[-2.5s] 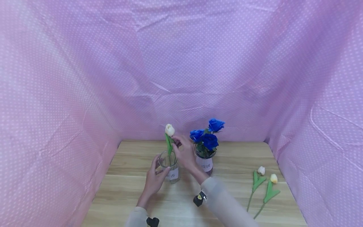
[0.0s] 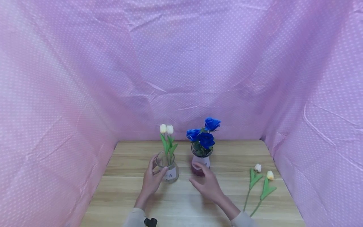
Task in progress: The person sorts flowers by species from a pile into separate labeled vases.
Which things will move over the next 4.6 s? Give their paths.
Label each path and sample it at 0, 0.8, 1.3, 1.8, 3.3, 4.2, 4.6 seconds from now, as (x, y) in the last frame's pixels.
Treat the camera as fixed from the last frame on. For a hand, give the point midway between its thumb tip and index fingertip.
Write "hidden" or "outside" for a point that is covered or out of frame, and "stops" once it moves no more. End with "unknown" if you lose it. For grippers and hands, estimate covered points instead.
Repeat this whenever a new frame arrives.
right hand: (191, 173) (228, 176) (246, 178) (251, 179) (252, 181) (251, 181) (250, 176)

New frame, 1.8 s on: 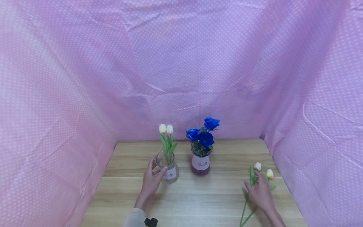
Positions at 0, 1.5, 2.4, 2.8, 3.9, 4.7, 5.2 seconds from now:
pinkish-white tulip: (251, 183) (251, 183) (251, 181) (250, 177) (244, 161) (226, 152) (208, 147)
right hand: (251, 178) (251, 180) (251, 179) (250, 175) (244, 159) (224, 151) (207, 145)

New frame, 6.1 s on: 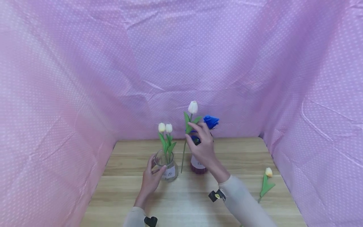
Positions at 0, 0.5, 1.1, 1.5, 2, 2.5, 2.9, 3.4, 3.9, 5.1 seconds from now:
pinkish-white tulip: (188, 131) (179, 126) (174, 131) (171, 139) (170, 148) (170, 154) (171, 154) (172, 153) stops
right hand: (185, 130) (177, 123) (172, 128) (168, 135) (167, 145) (167, 154) (168, 156) (170, 157) (177, 163) (227, 172)

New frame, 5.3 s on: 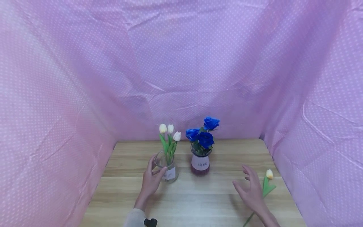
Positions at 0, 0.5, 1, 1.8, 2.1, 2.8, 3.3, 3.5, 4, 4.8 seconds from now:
yellowish-cream tulip: (264, 193) (264, 193) (264, 193) (265, 193) (264, 191) (264, 190) (266, 190) (265, 190) (263, 180) (257, 165)
right hand: (239, 175) (265, 181) (272, 188) (268, 188) (267, 187) (265, 186) (266, 185) (264, 185) (263, 176) (255, 163)

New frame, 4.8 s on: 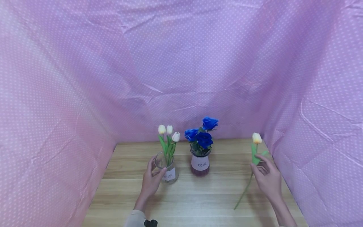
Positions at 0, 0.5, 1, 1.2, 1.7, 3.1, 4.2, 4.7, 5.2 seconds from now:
yellowish-cream tulip: (255, 165) (243, 154) (224, 149) (216, 146) (198, 140) (175, 133) (168, 149) (168, 151) (169, 155)
right hand: (254, 162) (242, 152) (222, 146) (213, 144) (194, 138) (171, 130) (167, 148) (166, 150) (166, 156)

